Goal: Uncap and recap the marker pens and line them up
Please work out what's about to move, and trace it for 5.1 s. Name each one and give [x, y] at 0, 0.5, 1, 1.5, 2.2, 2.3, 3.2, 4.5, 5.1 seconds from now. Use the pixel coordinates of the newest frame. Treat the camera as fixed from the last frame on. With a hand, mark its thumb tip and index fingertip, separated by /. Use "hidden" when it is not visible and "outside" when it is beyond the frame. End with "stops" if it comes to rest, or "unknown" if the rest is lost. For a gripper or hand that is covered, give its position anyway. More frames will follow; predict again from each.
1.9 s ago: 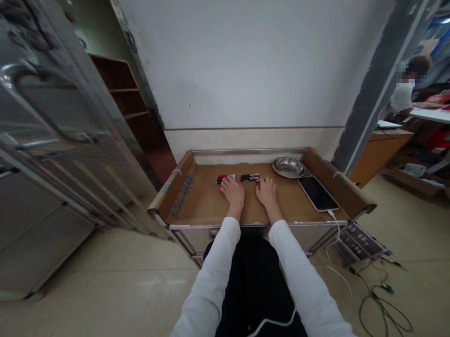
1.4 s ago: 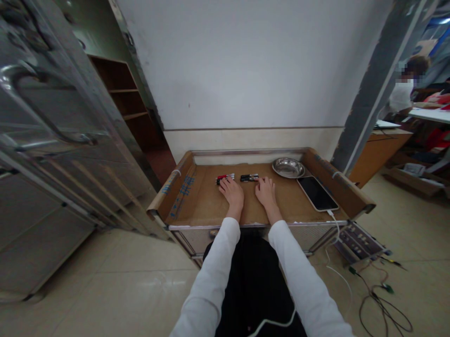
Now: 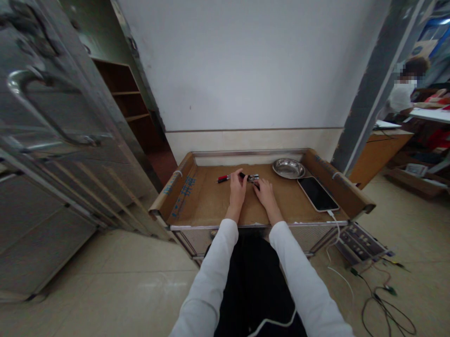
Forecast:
black-capped marker pen: [224, 181] [224, 181] [224, 181] [224, 181] [224, 181] [224, 181] [224, 181] [252, 182] [244, 180]
left hand: [245, 176]/[242, 170] [240, 175]/[239, 170] [248, 183]/[249, 183] [244, 184]/[246, 182] [249, 186]/[252, 184] [248, 186]/[250, 184] [243, 182]/[243, 182] [248, 181]/[252, 176] [238, 178]/[240, 175]

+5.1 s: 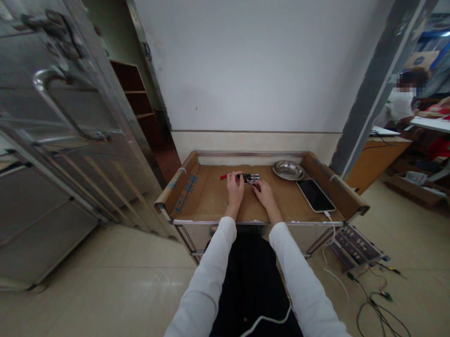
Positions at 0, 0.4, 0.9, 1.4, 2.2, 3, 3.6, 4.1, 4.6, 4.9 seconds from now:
red-capped marker pen: [224, 176] [224, 176] [224, 176] [224, 176] [224, 176] [224, 176] [224, 176] [231, 175] [233, 177] [249, 176]
left hand: [240, 177]/[242, 174] [236, 176]/[238, 174] [243, 180]/[245, 179] [245, 186]/[249, 184] [249, 187]/[251, 188] [247, 187]/[247, 184] [234, 184]/[229, 175] [235, 184]/[229, 173] [233, 183]/[231, 181] [237, 178]/[240, 177]
right hand: [254, 187]/[252, 186] [256, 187]/[253, 184] [260, 184]/[257, 181] [258, 185]/[255, 183] [259, 188]/[255, 185] [260, 186]/[257, 185] [260, 187]/[257, 187] [256, 190]/[249, 188] [259, 187]/[252, 187] [261, 184]/[260, 175]

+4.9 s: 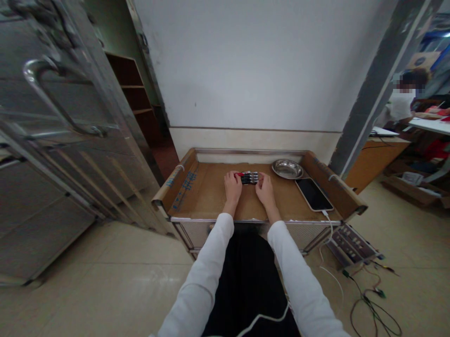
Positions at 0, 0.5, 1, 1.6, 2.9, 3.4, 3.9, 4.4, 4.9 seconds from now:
red-capped marker pen: [247, 174] [249, 178] [245, 177] [243, 176] [249, 183] stops
left hand: [236, 176]/[239, 175] [248, 179]/[242, 167] [239, 174]/[238, 169] [236, 174]/[234, 171] [242, 182]/[246, 184] [248, 185]/[247, 185] [245, 186]/[245, 184] [245, 185]/[244, 185] [238, 182]/[239, 180]
right hand: [260, 183]/[259, 173] [255, 184]/[252, 182] [254, 185]/[251, 184] [255, 182]/[252, 182] [255, 184]/[252, 184] [254, 185]/[251, 184] [257, 185]/[252, 182] [260, 186]/[256, 185] [262, 184]/[260, 182]

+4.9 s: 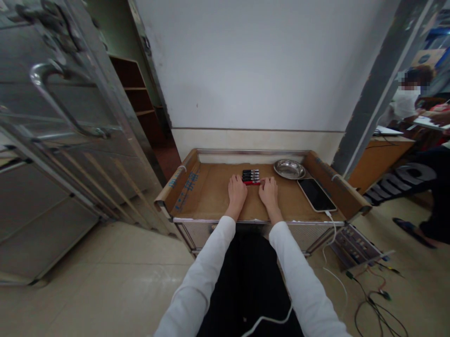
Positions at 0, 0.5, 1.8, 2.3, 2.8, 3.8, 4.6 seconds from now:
left hand: [240, 183]/[240, 180] [239, 182]/[240, 181] [248, 185]/[248, 184] [248, 180]/[248, 179] [249, 181]/[249, 180] [249, 183]/[252, 180] [252, 184]/[254, 182]

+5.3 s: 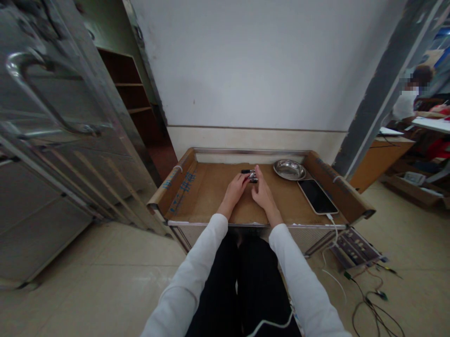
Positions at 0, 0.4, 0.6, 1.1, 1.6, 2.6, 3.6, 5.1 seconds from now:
black-capped marker pen: [251, 180] [251, 180] [251, 180] [251, 180] [251, 180] [252, 179] [247, 176] [223, 182]
red-capped marker pen: [250, 177] [231, 178] [230, 179] [225, 178] stops
left hand: [248, 180]/[250, 176] [231, 179]/[233, 180] [231, 180]/[234, 180] [243, 183]/[247, 183] [245, 185]/[246, 184] [248, 186]/[253, 178] [245, 180]/[246, 178] [243, 186]/[247, 181]
right hand: [255, 187]/[256, 168] [259, 188]/[254, 181] [259, 188]/[255, 182] [258, 186]/[256, 184] [258, 186]/[256, 185] [255, 182]/[252, 180] [252, 189]/[254, 168] [258, 187]/[255, 178]

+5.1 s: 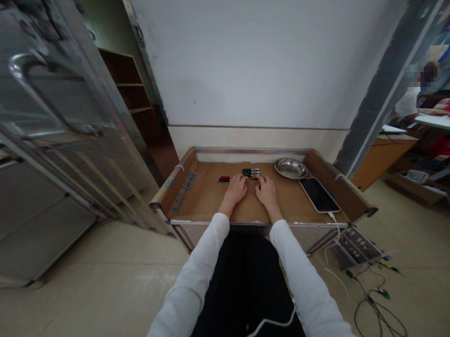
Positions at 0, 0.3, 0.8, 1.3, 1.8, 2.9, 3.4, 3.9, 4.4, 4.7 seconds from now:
black-capped marker pen: [252, 176] [252, 176] [252, 176] [252, 176] [252, 176] [254, 182] [241, 175] [232, 182] stops
left hand: [245, 185]/[248, 180] [244, 185]/[247, 180] [248, 185]/[248, 186] [248, 184]/[250, 181] [248, 184]/[250, 174] [251, 186]/[252, 182] [240, 181]/[242, 177] [232, 184]/[231, 181] [235, 184]/[236, 180] [236, 182]/[235, 179]

